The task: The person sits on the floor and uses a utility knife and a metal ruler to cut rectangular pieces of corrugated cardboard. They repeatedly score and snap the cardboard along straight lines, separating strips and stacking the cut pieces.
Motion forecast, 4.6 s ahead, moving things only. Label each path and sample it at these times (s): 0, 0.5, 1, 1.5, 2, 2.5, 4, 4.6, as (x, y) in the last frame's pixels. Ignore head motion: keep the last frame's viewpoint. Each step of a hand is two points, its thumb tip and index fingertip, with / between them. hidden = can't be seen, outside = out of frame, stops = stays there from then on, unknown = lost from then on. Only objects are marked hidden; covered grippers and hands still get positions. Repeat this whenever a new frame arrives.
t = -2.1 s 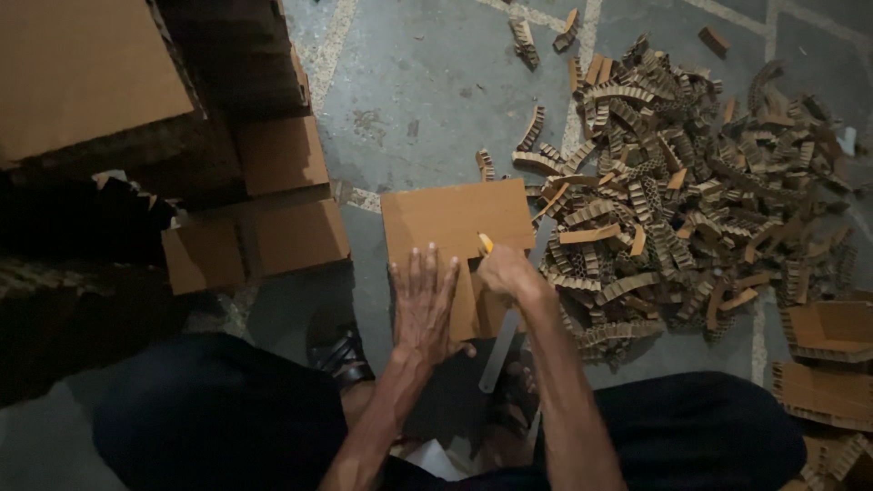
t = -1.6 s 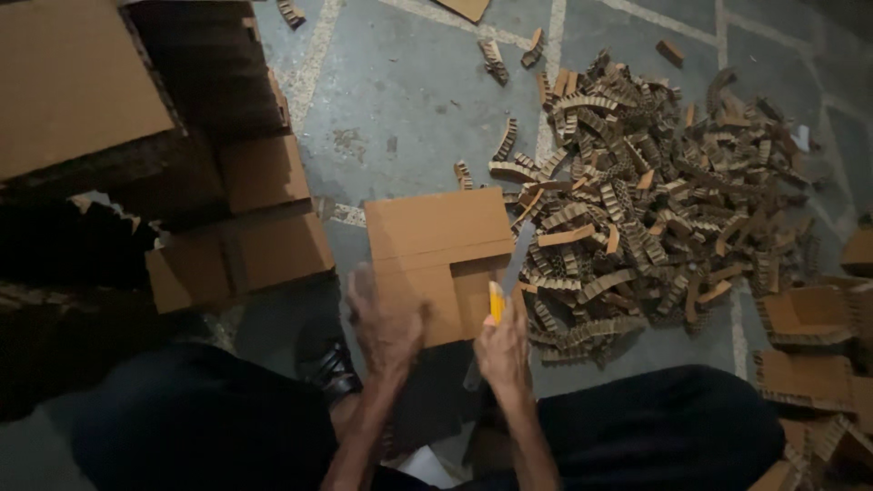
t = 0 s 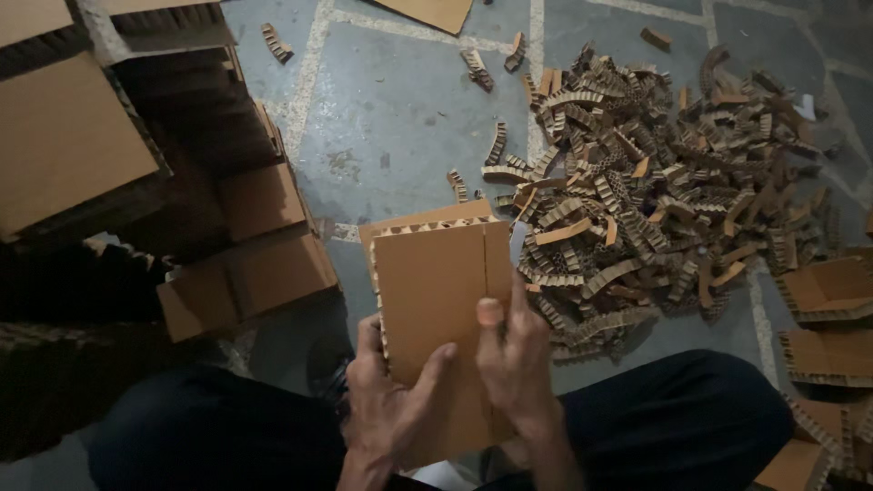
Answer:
L-shaped honeycomb cardboard piece: (439, 334) (445, 350) (445, 328) (463, 339) (463, 355) (486, 346) (466, 353) (465, 371)
left hand: (445, 346)/(404, 320) (450, 367)/(429, 330) (438, 377)/(337, 307) (466, 405)/(447, 378) (465, 407)/(445, 372) (469, 398)/(470, 359) (402, 381)/(399, 334) (365, 356)/(369, 321)
right hand: (491, 298)/(501, 265) (524, 309)/(471, 311) (479, 338)/(489, 296) (453, 377)/(470, 324) (480, 316)/(490, 311) (529, 269)/(528, 295) (737, 276)/(698, 289) (716, 400)/(568, 359)

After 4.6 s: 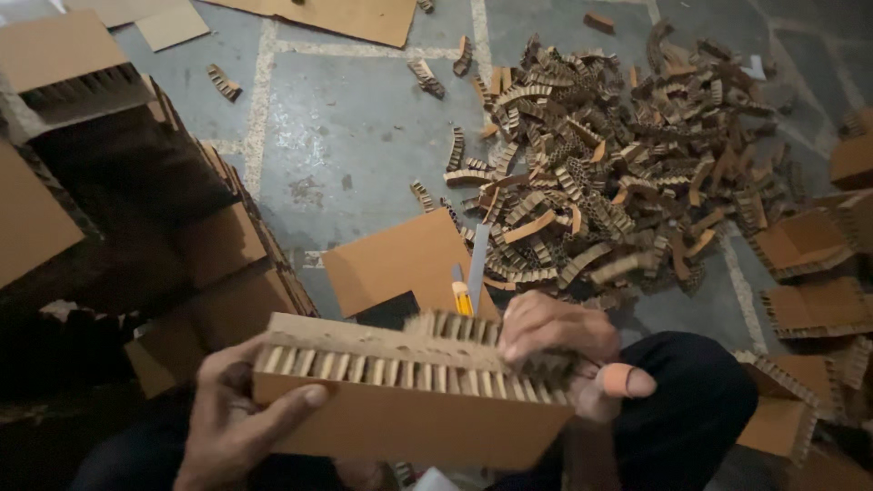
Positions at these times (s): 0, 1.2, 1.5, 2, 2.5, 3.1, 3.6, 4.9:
L-shaped honeycomb cardboard piece: (416, 389) (424, 350) (427, 332) (422, 339) (408, 364) (424, 357) (352, 313) (222, 320)
left hand: (318, 388)/(323, 352) (409, 353)/(404, 321) (408, 378)/(404, 360) (412, 347)/(393, 356) (412, 353)/(408, 359) (427, 404)/(424, 355) (358, 354)/(294, 307) (269, 336)/(265, 350)
right hand: (650, 384)/(518, 362) (485, 326)/(480, 287) (480, 303)/(467, 281) (473, 299)/(502, 256) (403, 372)/(426, 324) (539, 285)/(515, 304) (483, 346)/(471, 365) (299, 269)/(292, 233)

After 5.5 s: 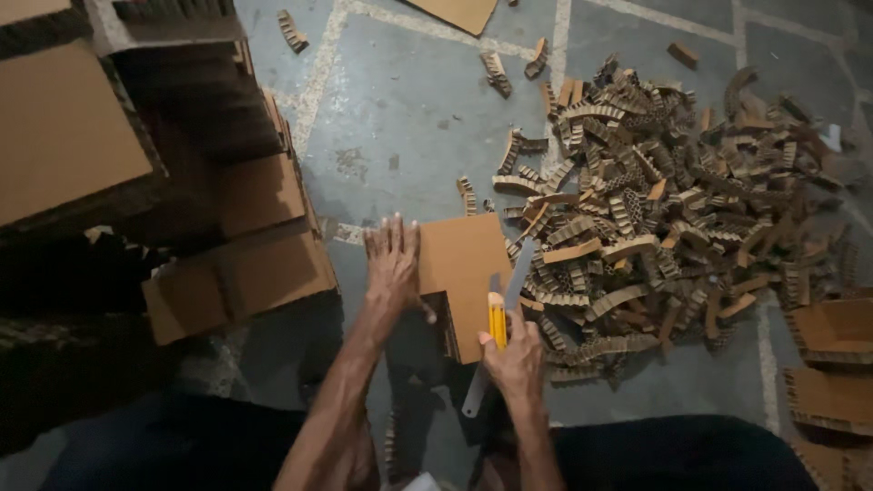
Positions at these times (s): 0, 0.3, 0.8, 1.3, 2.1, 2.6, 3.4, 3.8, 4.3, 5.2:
yellow utility knife: (498, 318) (488, 298) (446, 252) (434, 244) (438, 265) (444, 302) (501, 379) (476, 360) (462, 367) (470, 362)
metal ruler: (506, 311) (506, 311) (506, 311) (506, 311) (506, 311) (506, 311) (486, 318) (451, 298) (441, 292) (437, 289)
left hand: (430, 320)/(410, 222) (412, 304)/(414, 224) (432, 307)/(413, 223) (431, 303)/(414, 223) (419, 280)/(414, 219) (422, 300)/(411, 226) (424, 302)/(412, 225) (439, 318)/(419, 228) (448, 318)/(435, 232) (448, 319)/(432, 229)
right hand: (485, 336)/(509, 312) (481, 314)/(496, 285) (458, 254)/(464, 248) (449, 257)/(450, 231) (451, 274)/(450, 256) (456, 314)/(452, 293) (483, 378)/(503, 364) (471, 357)/(493, 340) (453, 370)/(472, 336) (465, 367)/(472, 343)

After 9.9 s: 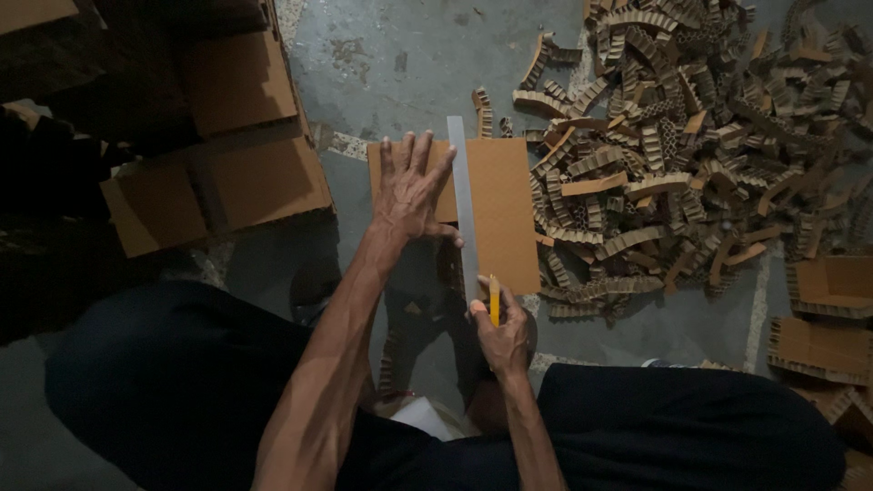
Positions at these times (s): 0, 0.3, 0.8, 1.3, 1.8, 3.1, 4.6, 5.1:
yellow utility knife: (494, 304) (495, 304) (494, 305) (495, 303) (495, 301) (479, 174) (506, 335) (528, 329)
metal ruler: (465, 215) (466, 215) (468, 216) (471, 213) (473, 211) (468, 209) (474, 206) (507, 225)
left hand: (457, 257)/(451, 148) (459, 256)/(452, 147) (459, 255)/(452, 147) (460, 250)/(453, 145) (465, 252)/(451, 146) (457, 220)/(458, 150) (461, 253)/(452, 140) (448, 249)/(437, 138)
right hand: (475, 303)/(481, 279) (476, 304)/(482, 280) (474, 303)/(482, 279) (476, 302)/(483, 276) (477, 300)/(485, 274) (472, 178)/(484, 180) (499, 344)/(511, 346) (508, 311)/(520, 316)

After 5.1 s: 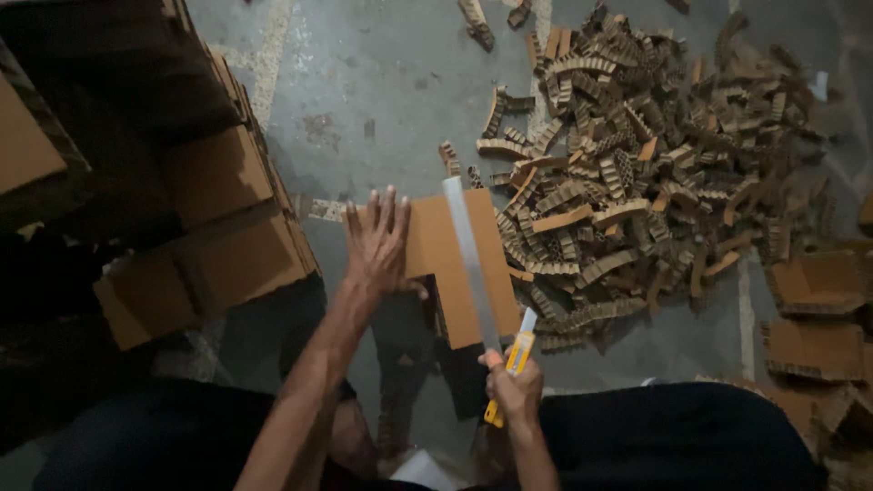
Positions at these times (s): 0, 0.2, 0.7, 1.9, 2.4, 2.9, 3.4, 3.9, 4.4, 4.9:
yellow utility knife: (513, 366) (520, 362) (454, 234) (474, 350) (472, 359) (471, 375) (450, 264) (438, 225) (440, 256) (509, 336)
left hand: (425, 300)/(401, 199) (420, 282)/(401, 195) (405, 274)/(400, 197) (411, 275)/(398, 204) (402, 276)/(399, 204) (407, 284)/(395, 204) (403, 246)/(397, 189) (398, 274)/(395, 193) (407, 256)/(396, 189) (417, 290)/(395, 199)
right hand: (491, 351)/(504, 354) (499, 352)/(511, 351) (454, 245)/(462, 244) (471, 365)/(479, 370) (471, 368)/(480, 373) (465, 385)/(477, 377) (446, 277)/(456, 270) (434, 230)/(442, 239) (433, 267)/(443, 274) (492, 337)/(510, 339)

